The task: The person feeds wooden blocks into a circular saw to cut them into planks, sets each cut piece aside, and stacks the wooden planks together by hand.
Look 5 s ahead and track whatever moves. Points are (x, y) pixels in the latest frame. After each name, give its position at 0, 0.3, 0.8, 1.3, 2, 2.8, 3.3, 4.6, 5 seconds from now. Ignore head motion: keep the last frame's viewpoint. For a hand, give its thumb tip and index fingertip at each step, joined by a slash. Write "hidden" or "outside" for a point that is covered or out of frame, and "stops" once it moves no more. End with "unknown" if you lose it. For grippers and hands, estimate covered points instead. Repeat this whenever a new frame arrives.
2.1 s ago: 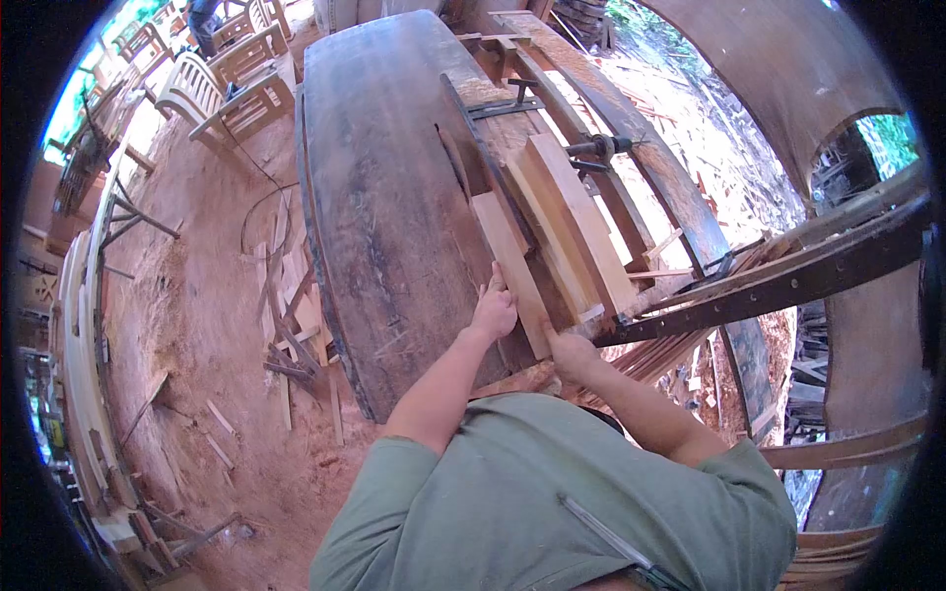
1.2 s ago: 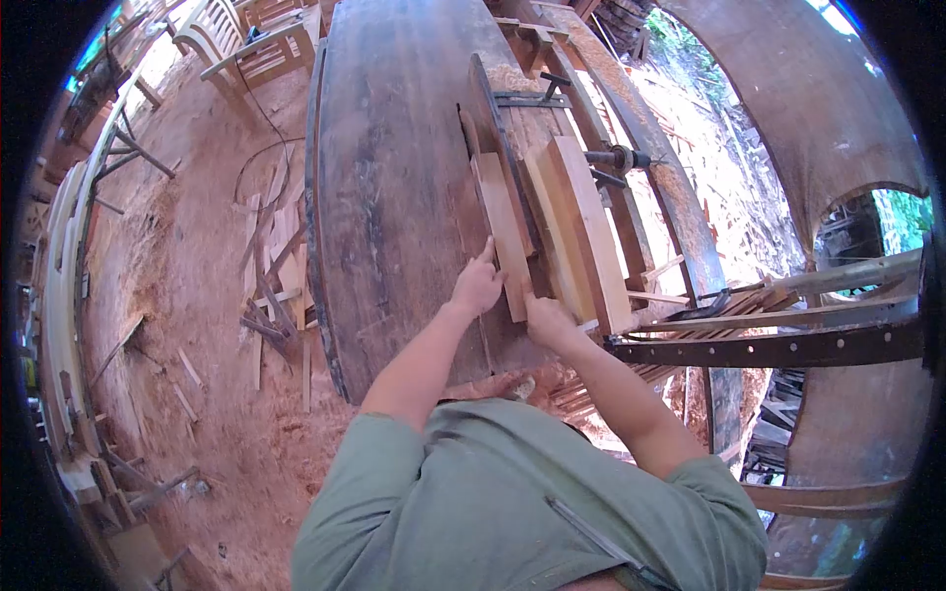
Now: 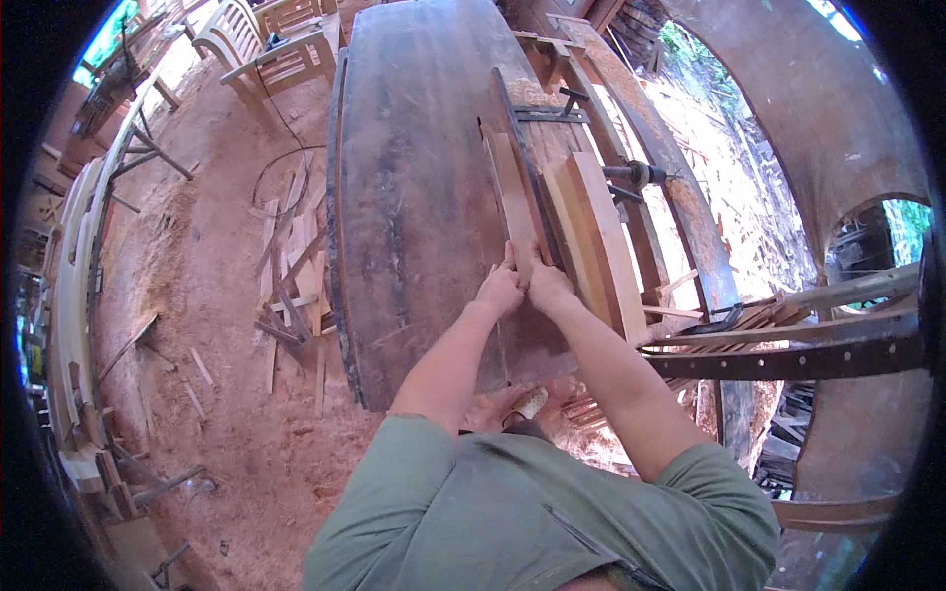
narrow pale wooden block: (513, 204) (528, 279) (562, 367) (516, 308) (530, 288) (521, 246) (521, 221) (535, 316) (491, 333)
thin wooden offcut strip: hidden hidden hidden hidden hidden hidden hidden (496, 330) (278, 290)
left hand: (519, 287)/(517, 283) (519, 370)/(526, 325) (548, 375)/(540, 371) (518, 321)/(501, 315) (535, 334)/(535, 331) (524, 288)/(523, 290) (525, 283)/(519, 282) (499, 393)/(491, 392) (300, 361)/(291, 357)
right hand: (530, 281)/(537, 240) (551, 377)/(555, 331) (616, 399)/(596, 380) (523, 404)/(560, 359) (561, 379)/(561, 338) (551, 323)/(549, 307) (541, 295)/(544, 264) (543, 405)/(569, 365) (513, 420)/(531, 388)

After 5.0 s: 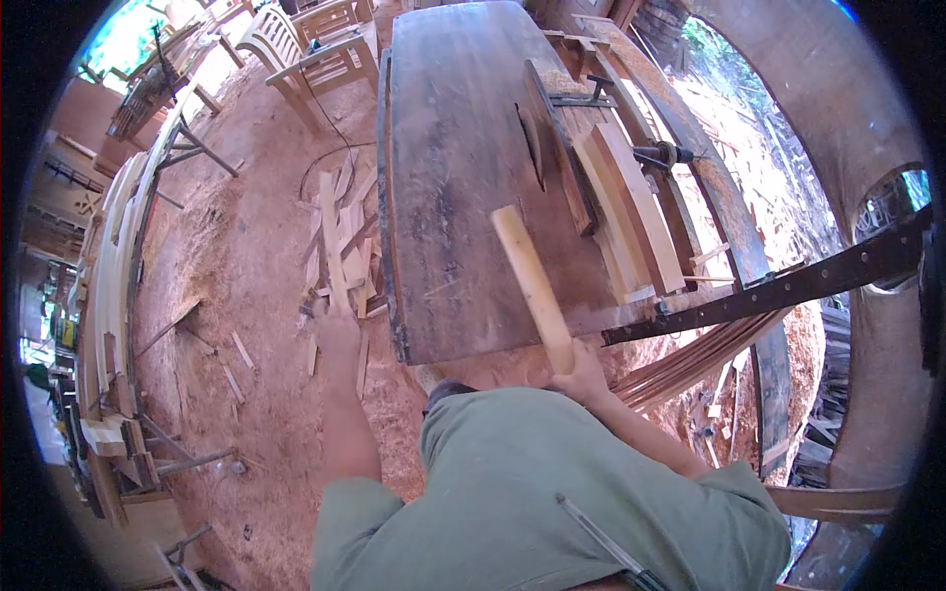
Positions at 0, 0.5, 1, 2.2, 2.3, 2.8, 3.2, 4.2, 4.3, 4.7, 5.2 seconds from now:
narrow pale wooden block: (534, 288) (425, 246) stops
narrow reddish-tan wooden block: (641, 207) (632, 193) (576, 241) (569, 249) (570, 247) (565, 226) (561, 211) (555, 179) (556, 186) (580, 287) (593, 258)
left hand: (349, 311)/(339, 309) (458, 305)/(436, 290) (442, 301)/(420, 283) (567, 268)/(565, 267) (566, 264)/(565, 261) (567, 252)/(558, 240) (578, 286)/(572, 261) (562, 252)/(560, 247) (563, 263)/(562, 259) (569, 361)/(563, 358) (591, 293)/(596, 285)
right hand: (555, 373)/(573, 342) (642, 265)/(678, 243) (597, 325)/(619, 319) (597, 328)/(597, 285) (597, 324)/(595, 280) (594, 300)/(592, 258) (590, 281)/(587, 240) (582, 242)/(577, 209) (586, 258)/(581, 224) (588, 377)/(615, 332) (626, 339)/(642, 304)

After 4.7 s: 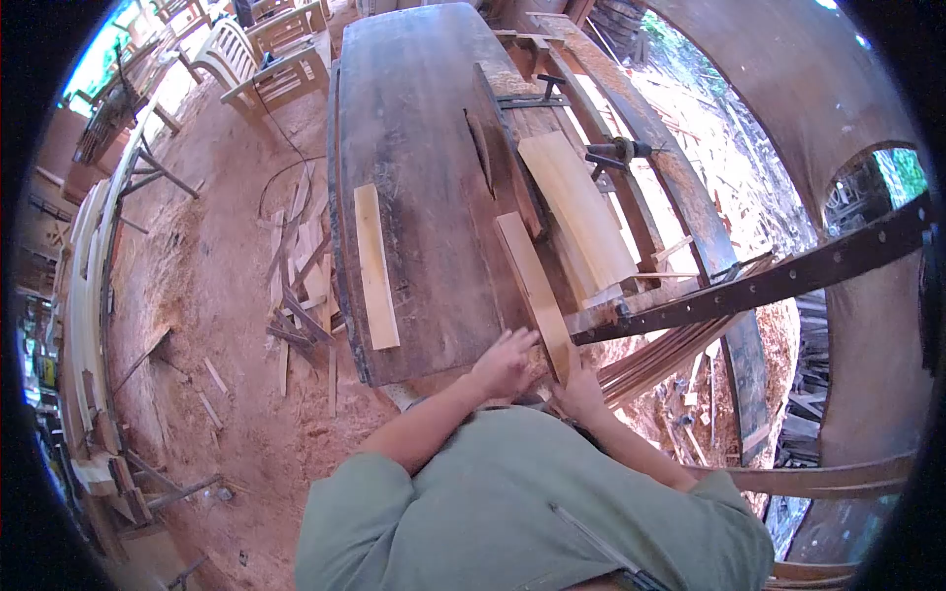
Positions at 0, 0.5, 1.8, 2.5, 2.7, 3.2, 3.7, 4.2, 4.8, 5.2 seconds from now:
narrow reddish-tan wooden block: (538, 294) (550, 269) (524, 257) (516, 233) (516, 223) (509, 198) (505, 184) (505, 184) (533, 286) (460, 298)
thin wooden offcut strip: hidden hidden hidden hidden hidden hidden hidden hidden (507, 326) (454, 322)
left hand: (529, 373)/(523, 369) (542, 307)/(548, 298) (536, 300)/(531, 301) (522, 269)/(518, 268) (519, 261)/(517, 259) (524, 280)/(523, 278) (520, 260)/(518, 259) (522, 258)/(519, 252) (517, 374)/(514, 374) (452, 360)/(452, 363)
right hand: (550, 386)/(575, 339) (584, 349)/(601, 311) (558, 344)/(554, 299) (551, 309)/(547, 282) (547, 296)/(547, 289) (539, 271)/(534, 233) (534, 252)/(529, 218) (533, 256)/(528, 224) (539, 373)/(564, 334) (481, 388)/(480, 349)

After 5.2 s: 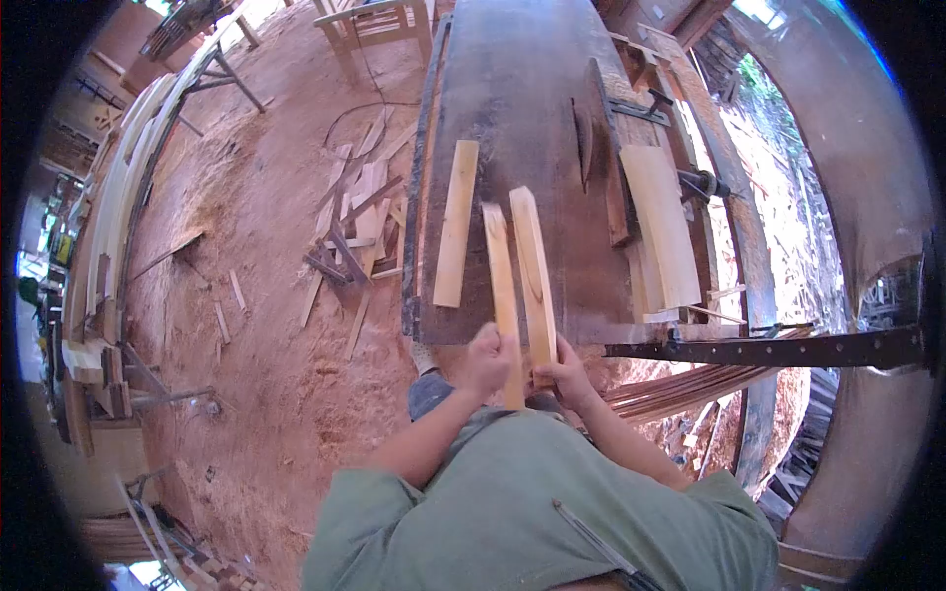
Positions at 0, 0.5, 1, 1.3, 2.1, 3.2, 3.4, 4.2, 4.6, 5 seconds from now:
narrow reddish-tan wooden block: (534, 278) (490, 226) (478, 216) (472, 223) stops
thin wooden offcut strip: (503, 300) (360, 256) stops
wide yellowish wooden block: (662, 225) (662, 225) (658, 217) (666, 242) (586, 274) (627, 290) (629, 290) (620, 266) (610, 267) (610, 272)
left hand: (511, 337)/(509, 340) (442, 242)/(422, 238) (490, 246)/(465, 234) (490, 250)/(458, 241) (578, 290)/(575, 281) (529, 283)/(536, 293) (528, 281)/(538, 293) (525, 281)/(535, 290) (528, 277)/(538, 281) (534, 274)/(553, 276)
right hand: (533, 371)/(539, 333) (487, 292)/(517, 264) (660, 297)/(697, 259) (695, 324)/(664, 305) (605, 360)/(621, 313) (686, 344)/(644, 316) (689, 344)/(646, 315) (671, 292)/(622, 259) (667, 293)/(633, 257) (668, 300)/(628, 265)

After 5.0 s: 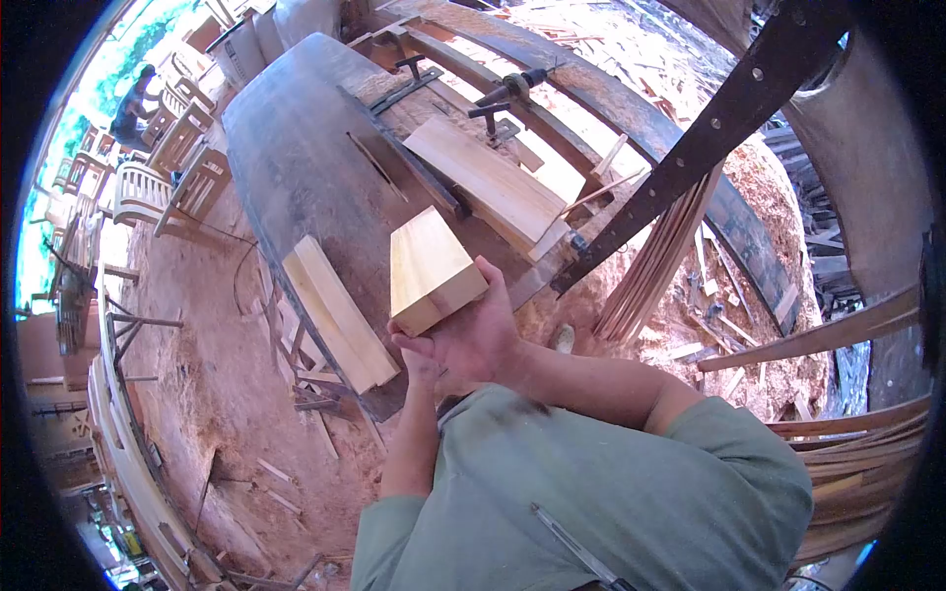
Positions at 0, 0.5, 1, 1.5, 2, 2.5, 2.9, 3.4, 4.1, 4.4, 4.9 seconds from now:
wide yellowish wooden block: (433, 269) (455, 274) (454, 261) (445, 252) (433, 239) (415, 218) (403, 205) (390, 193) (383, 186) (387, 186) (453, 266)
left hand: (395, 316)/(414, 301) (428, 310)/(407, 293) (459, 293)/(460, 296) (454, 283)/(455, 280) (444, 268)/(449, 272) (423, 244)/(428, 249) (429, 250)/(427, 242) (429, 249)/(426, 241) (422, 236)/(418, 234) (415, 232)/(397, 226) (484, 335)/(461, 314)
right hand: (478, 259)/(414, 266) (493, 350)/(502, 300) (533, 322)/(519, 280) (525, 298)/(502, 263) (509, 281)/(490, 252) (488, 255)/(467, 226) (470, 235)/(453, 211) (463, 226)/(441, 203) (444, 218)/(438, 194) (454, 246)/(441, 201) (532, 343)/(524, 303)

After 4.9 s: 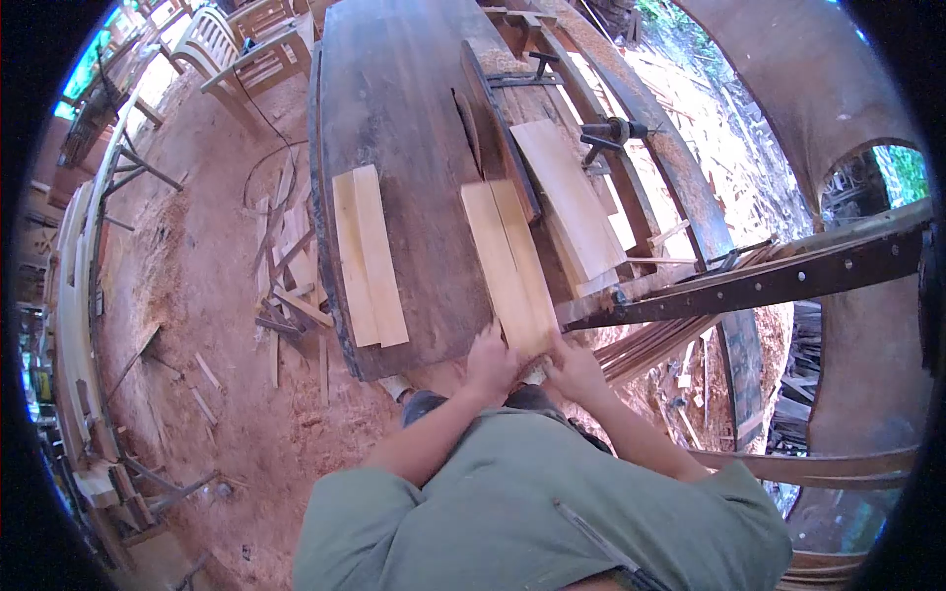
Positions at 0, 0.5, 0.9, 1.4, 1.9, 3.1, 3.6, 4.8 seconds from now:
wide yellowish wooden block: (508, 266) (544, 301) (500, 305) (503, 270) (504, 252) (491, 204) (487, 187) (532, 271)
left hand: (509, 342)/(495, 313) (521, 327)/(525, 304) (481, 263)/(475, 270) (499, 302)/(487, 282) (504, 285)/(500, 280) (489, 233)/(484, 234) (483, 210)/(477, 212) (508, 315)/(489, 306)
right hand: (547, 368)/(555, 329) (632, 323)/(600, 339) (532, 349)/(528, 336) (547, 350)/(548, 310) (553, 332)/(548, 288) (543, 271)/(533, 236) (537, 246)/(525, 216) (541, 354)/(553, 329)

